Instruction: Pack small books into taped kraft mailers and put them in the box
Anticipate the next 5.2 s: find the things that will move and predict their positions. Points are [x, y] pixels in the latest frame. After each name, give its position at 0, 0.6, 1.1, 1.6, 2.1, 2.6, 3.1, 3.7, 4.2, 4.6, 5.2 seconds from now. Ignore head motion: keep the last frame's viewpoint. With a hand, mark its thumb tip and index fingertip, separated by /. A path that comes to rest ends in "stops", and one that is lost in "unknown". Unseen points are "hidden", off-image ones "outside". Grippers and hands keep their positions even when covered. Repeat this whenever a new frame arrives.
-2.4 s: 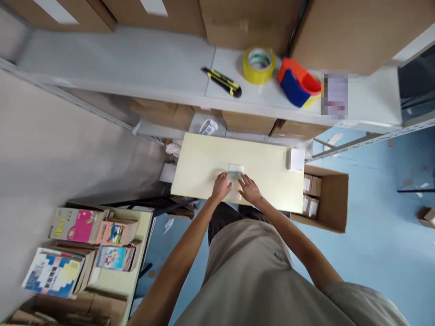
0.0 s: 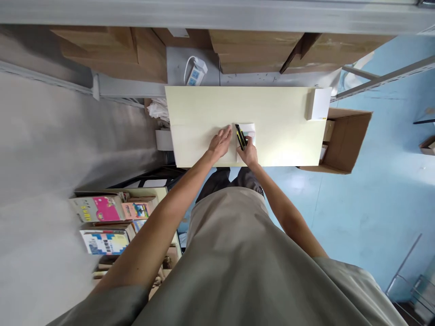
small book in translucent white wrap: [247, 138] [247, 138] [247, 138] [247, 138] [247, 138] [247, 138] [247, 138] [247, 138] [245, 142] [248, 141] [271, 133]
yellow and black utility knife: [241, 137] [238, 135] [237, 136] [236, 146] [239, 161] [239, 170] [253, 122] outside outside stops
left hand: [226, 142]/[233, 130] [228, 142]/[234, 126] [231, 142]/[236, 127] [235, 142]/[236, 127] [237, 146]/[237, 127] [231, 141]/[235, 126] [233, 145]/[239, 127] [225, 67]/[225, 22] [235, 152]/[235, 147] [243, 153]/[244, 149] [262, 131]/[256, 131]
right hand: [240, 147]/[243, 136] [240, 144]/[240, 127] [239, 147]/[239, 129] [240, 156]/[238, 139] [244, 170]/[238, 155] [245, 177]/[238, 165] [256, 133]/[258, 121] outside [248, 130]/[249, 123] [255, 141]/[255, 139] [278, 136]/[276, 131]

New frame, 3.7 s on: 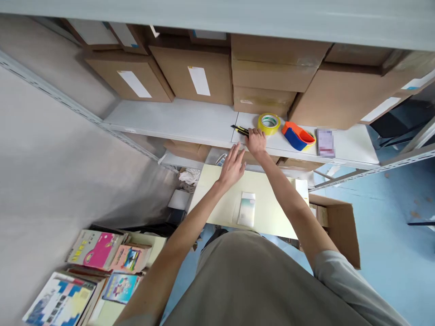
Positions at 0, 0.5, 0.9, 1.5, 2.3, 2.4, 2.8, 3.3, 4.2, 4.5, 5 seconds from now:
small book in translucent white wrap: [247, 209] [248, 206] [251, 207] [267, 200] [272, 194] [272, 191] [266, 197] [264, 198] [241, 198] [222, 194] [212, 178]
yellow and black utility knife: [241, 130] [252, 137] stops
left hand: [242, 163]/[245, 150] [239, 214]/[240, 210] [246, 217]/[246, 214] [261, 198]/[257, 199] [267, 197]/[265, 198] [268, 198]/[267, 200] [263, 198]/[257, 192] [255, 198]/[250, 193] [240, 199]/[239, 198] [220, 195]/[220, 193] [209, 180]/[209, 177]
right hand: [247, 135]/[248, 132] [251, 197]/[252, 193] [256, 208]/[256, 207] [271, 202]/[271, 200] [277, 196]/[273, 195] [272, 197]/[268, 196] [274, 194]/[272, 200] [274, 195]/[269, 199] [247, 198]/[249, 197] [227, 193]/[230, 193] [215, 178]/[220, 179]

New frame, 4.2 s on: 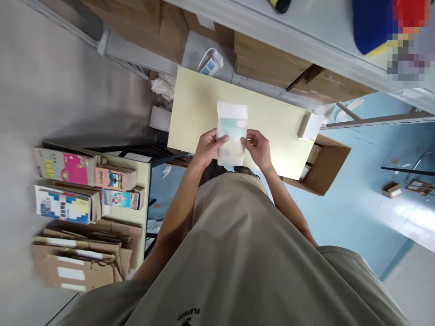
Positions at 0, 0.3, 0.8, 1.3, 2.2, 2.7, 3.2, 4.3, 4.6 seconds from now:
small book in translucent white wrap: [232, 134] [206, 123] [191, 96] stops
kraft mailer box with white labels: [72, 273] [72, 273] [72, 273] [72, 273] [72, 273] [72, 273] [83, 274] [35, 271] [123, 201]
left hand: [229, 136]/[228, 133] [202, 125]/[203, 122] [185, 98]/[187, 92] [170, 118]/[173, 115] [88, 259]/[104, 249] [99, 285]/[94, 282] [110, 274]/[101, 267] outside outside/[51, 244]
right hand: [239, 136]/[242, 133] [212, 123]/[217, 123] [194, 96]/[203, 98] [186, 119]/[197, 117] [120, 227]/[132, 211] [89, 291]/[104, 271] [88, 302]/[102, 283] [90, 260]/[101, 239] [155, 209]/[161, 188]

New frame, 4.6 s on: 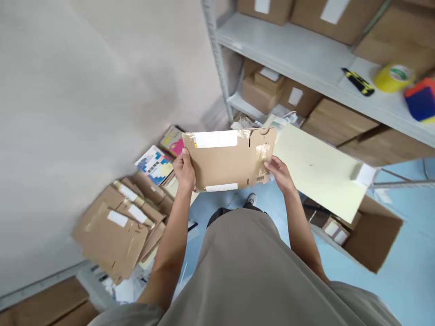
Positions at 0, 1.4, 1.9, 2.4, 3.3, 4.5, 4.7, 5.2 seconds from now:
kraft mailer box with white labels: [229, 160] [303, 146] [309, 141] [315, 147] [326, 148] [320, 144] [319, 144] [317, 149]
left hand: [183, 148]/[191, 162] [282, 140]/[288, 139] [289, 129]/[287, 135] [304, 133]/[295, 139] [310, 141]/[301, 143] [303, 139]/[296, 141] [299, 137]/[293, 138] [298, 150]/[295, 135]
right hand: [264, 163]/[264, 157] [313, 158]/[314, 159] [330, 152]/[326, 151] unknown

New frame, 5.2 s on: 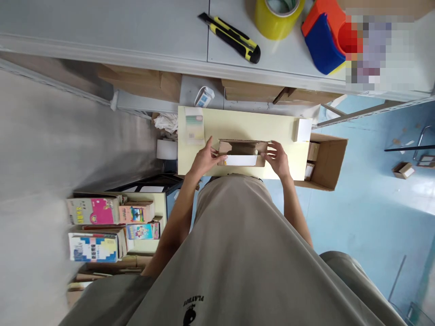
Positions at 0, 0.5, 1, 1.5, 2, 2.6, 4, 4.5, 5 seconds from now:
kraft mailer box with white labels: [242, 153] [242, 151] [242, 149] [242, 146] [241, 148] [236, 143] stops
orange and blue tape dispenser: [330, 37] [330, 37] [330, 37] [330, 37] [330, 37] [322, 36] [226, 151] [218, 165] [236, 164]
left hand: [226, 157]/[216, 136] [224, 152]/[223, 144] [222, 144]/[223, 142] [223, 142]/[223, 140] [222, 143]/[222, 141] [284, 84]/[285, 84] [194, 153]/[208, 153] [191, 150]/[199, 154] [206, 143]/[208, 149]
right hand: [260, 154]/[267, 141] [260, 155]/[261, 151] [261, 150]/[261, 147] [263, 148]/[261, 146] [262, 148]/[261, 146] [317, 56]/[329, 39] [214, 163]/[229, 155] [211, 178]/[225, 171] [220, 168]/[243, 173]

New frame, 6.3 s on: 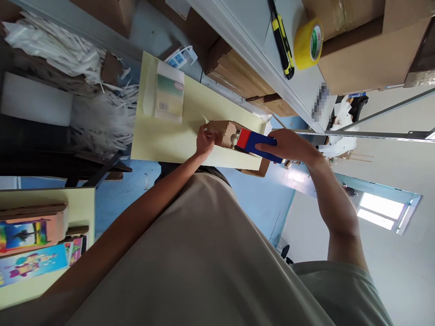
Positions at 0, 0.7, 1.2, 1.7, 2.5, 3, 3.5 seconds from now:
kraft mailer box with white labels: [228, 135] [231, 139] [234, 139] [238, 145] [239, 148] [242, 148] [246, 149]
orange and blue tape dispenser: [260, 145] [258, 148] [258, 150] [265, 153] [256, 151] [262, 155] [280, 158]
left hand: [216, 131]/[213, 129] [239, 156]/[229, 123] [238, 154]/[239, 135] [227, 150]/[228, 139] [224, 141]/[219, 140] [223, 138]/[220, 139] [227, 138]/[225, 139]
right hand: [254, 147]/[268, 152] [252, 150]/[266, 155] [251, 155]/[264, 155] [257, 154]/[271, 158] [250, 154]/[255, 151] [260, 158]/[260, 155] [279, 160]/[281, 161]

